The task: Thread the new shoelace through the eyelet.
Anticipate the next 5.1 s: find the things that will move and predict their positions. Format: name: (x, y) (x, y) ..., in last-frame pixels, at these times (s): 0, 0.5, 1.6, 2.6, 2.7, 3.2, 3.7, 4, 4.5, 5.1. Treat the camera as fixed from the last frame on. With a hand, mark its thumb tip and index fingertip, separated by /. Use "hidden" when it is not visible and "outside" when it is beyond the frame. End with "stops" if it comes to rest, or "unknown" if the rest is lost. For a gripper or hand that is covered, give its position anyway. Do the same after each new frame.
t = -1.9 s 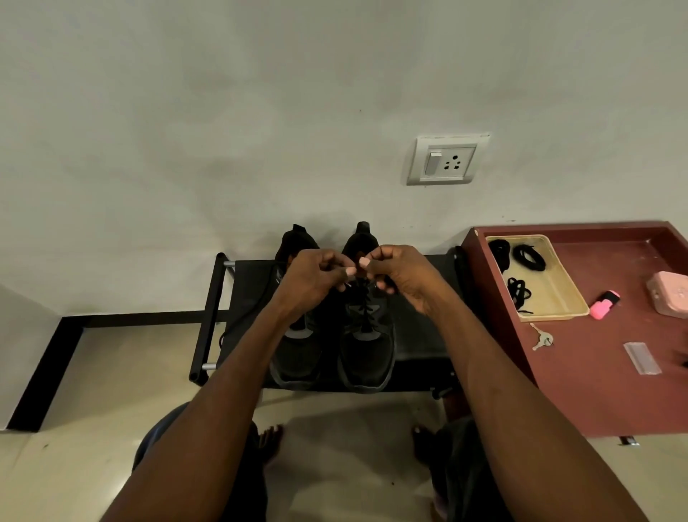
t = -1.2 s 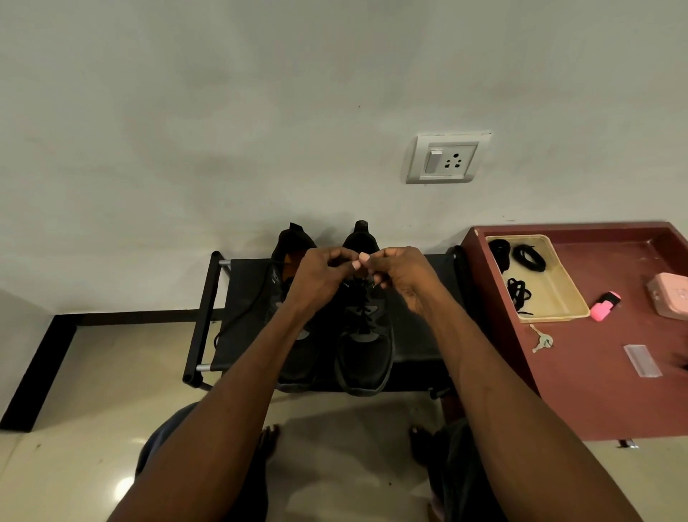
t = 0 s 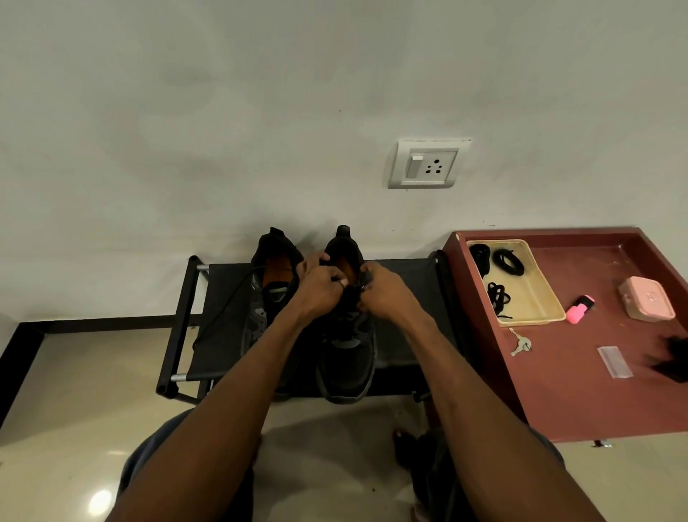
black shoelace: (350, 291) (351, 291) (353, 289) (359, 280) (365, 264) (387, 255) (365, 277) (374, 255) (375, 288) (347, 288)
left hand: (342, 279)/(346, 284) (341, 282)/(339, 281) (346, 279)/(346, 279) (349, 307)/(336, 281) (349, 306)/(336, 280) (350, 310)/(339, 283) (349, 310)/(338, 287) (352, 307)/(341, 277) (341, 299)/(325, 265) (315, 247)/(324, 254)
right hand: (366, 298)/(359, 272) (364, 296)/(357, 274) (360, 297)/(361, 278) (389, 248)/(385, 247) (400, 222)/(400, 217) (390, 267)/(400, 247) (382, 266)/(378, 270) (406, 207)/(402, 219) (428, 256)/(447, 235) (368, 255)/(367, 263)

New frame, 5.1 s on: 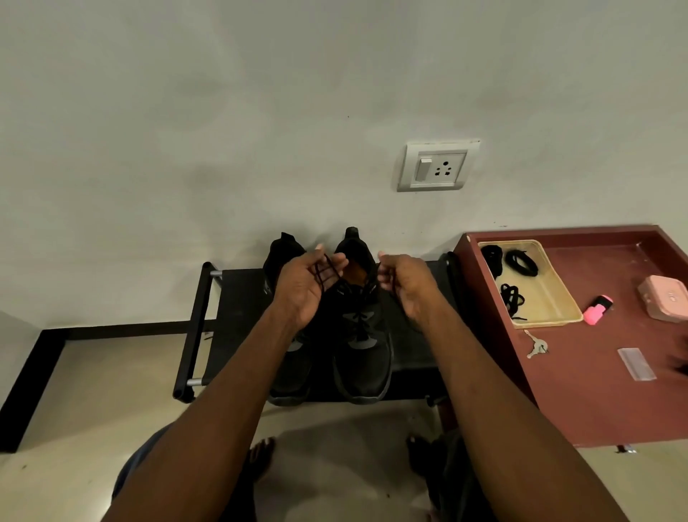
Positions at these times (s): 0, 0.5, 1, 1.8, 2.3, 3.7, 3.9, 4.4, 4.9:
black shoelace: (358, 291) (357, 292) (358, 292) (360, 302) (420, 257) (399, 112) (399, 114) (379, 129) (385, 162)
left hand: (326, 250)/(335, 257) (303, 256)/(307, 265) (295, 252)/(303, 258) (308, 280)/(303, 293) (334, 128)/(363, 110) outside outside outside outside
right hand: (379, 258)/(377, 266) (403, 274)/(407, 274) (417, 284)/(420, 274) (418, 281)/(413, 287) (473, 142)/(438, 128) outside outside outside (385, 126)/(394, 144)

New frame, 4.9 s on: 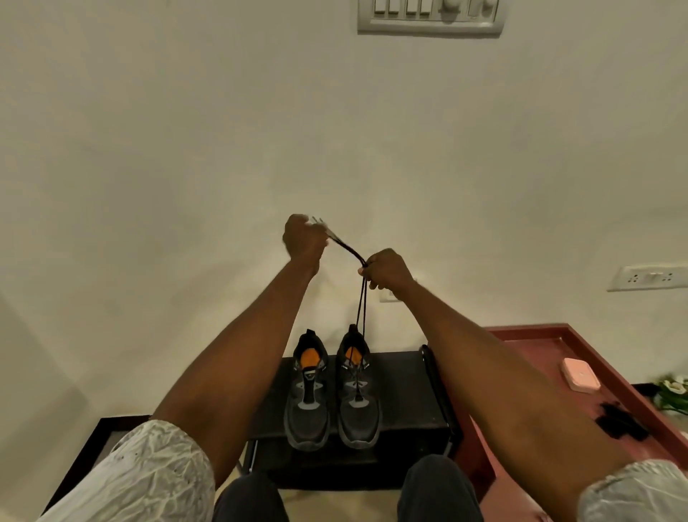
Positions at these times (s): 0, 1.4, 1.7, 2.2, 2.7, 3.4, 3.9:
black shoelace: (363, 288) (351, 299) (351, 295) (356, 297) (359, 301) (367, 294) (352, 288)
left hand: (319, 233)/(316, 228) (349, 256)/(349, 274) (351, 253)/(346, 273) (362, 255)/(353, 270) (353, 264)/(352, 273) (367, 293)/(373, 288) (353, 270)/(349, 268)
right hand: (363, 274)/(367, 281) (346, 377)/(361, 376) (345, 383)/(358, 383) (366, 355)/(367, 361) (359, 276)/(361, 278) (368, 245)/(367, 243) (358, 255)/(354, 249)

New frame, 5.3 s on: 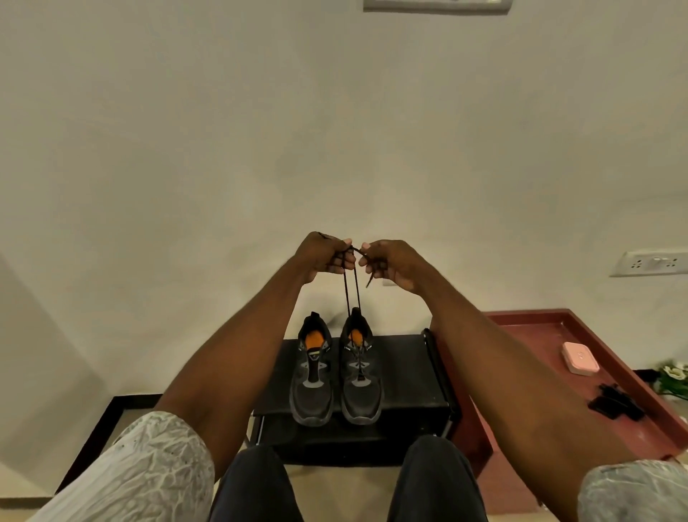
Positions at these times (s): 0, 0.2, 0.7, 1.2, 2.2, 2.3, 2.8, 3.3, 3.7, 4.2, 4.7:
black shoelace: (354, 278) (354, 281) (354, 278) (350, 307) (361, 344) (359, 345) (357, 346) (359, 346) (361, 351) (359, 349) (358, 343)
left hand: (350, 241)/(351, 254) (352, 240)/(350, 254) (317, 241)/(329, 251) (325, 298)/(318, 299) (348, 341)/(333, 342) (337, 338)/(321, 344) (321, 342)/(312, 352) (334, 344)/(314, 356) (352, 352)/(347, 340) (344, 347)/(340, 352) (343, 337)/(342, 346)
right hand: (364, 248)/(361, 255) (370, 259)/(367, 264) (396, 255)/(398, 257) (386, 297)/(400, 299) (381, 343)/(388, 342) (386, 344)/(398, 349) (397, 350)/(403, 358) (426, 354)/(427, 357) (366, 355)/(371, 347) (373, 346)/(376, 353) (370, 340)/(375, 351)

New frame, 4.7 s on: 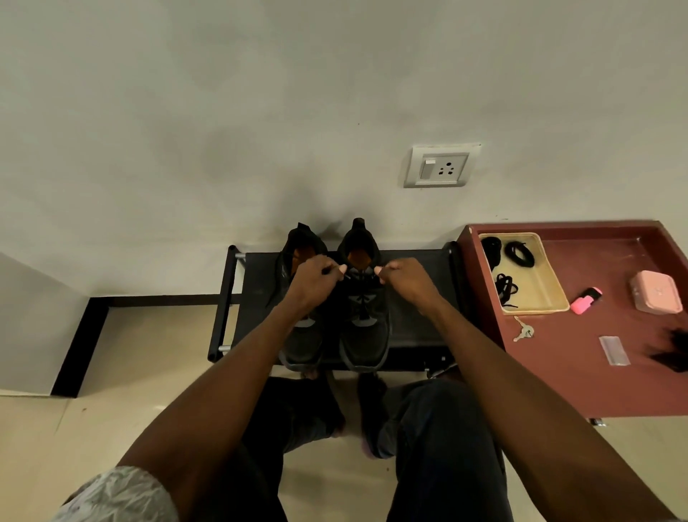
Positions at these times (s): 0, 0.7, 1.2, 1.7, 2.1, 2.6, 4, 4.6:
left hand: (341, 265)/(340, 279) (357, 253)/(361, 245) (353, 253)/(352, 246) (366, 263)/(356, 255) (363, 259)/(363, 262) (357, 264)/(350, 276) (346, 238)/(341, 251) (336, 230)/(342, 241)
right hand: (379, 269)/(384, 285) (370, 252)/(361, 253) (372, 258)/(367, 250) (367, 269)/(361, 259) (367, 267)/(367, 266) (369, 270)/(369, 268) (403, 286)/(402, 299) (400, 266)/(407, 284)

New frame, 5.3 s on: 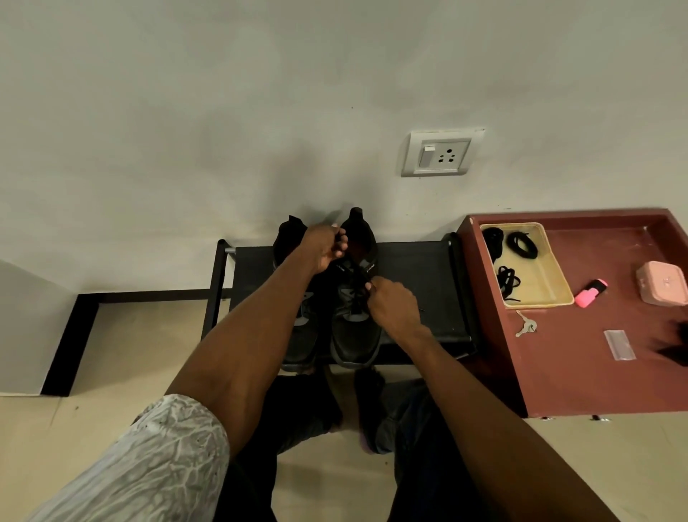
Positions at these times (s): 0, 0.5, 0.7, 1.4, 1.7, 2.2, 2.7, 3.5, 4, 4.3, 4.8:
black shoelace: (353, 277) (356, 279) (356, 279) (359, 296) (356, 295) (367, 274) (353, 278) stops
coiled black shoelace: (521, 244) (521, 244) (521, 244) (521, 244) (521, 244) (521, 244) (521, 244) (537, 240) (382, 321) (328, 372) (312, 342)
left hand: (333, 229)/(342, 236) (334, 232)/(340, 238) (332, 233)/(335, 244) (347, 310)/(351, 320) (333, 312)/(335, 324) (376, 293)/(377, 285) (496, 280)/(495, 277) (494, 266)/(499, 265) (370, 339)/(377, 330) (309, 403)/(321, 380) (263, 342)/(276, 346)
right hand: (372, 284)/(374, 296) (385, 295)/(387, 292) (380, 299)/(384, 298) (368, 307)/(368, 311) (365, 310)/(376, 315) (420, 310)/(409, 315) (549, 291)/(544, 277) (535, 260)/(532, 256) (400, 345)/(394, 332) (337, 377)/(342, 378) (339, 364)/(339, 375)

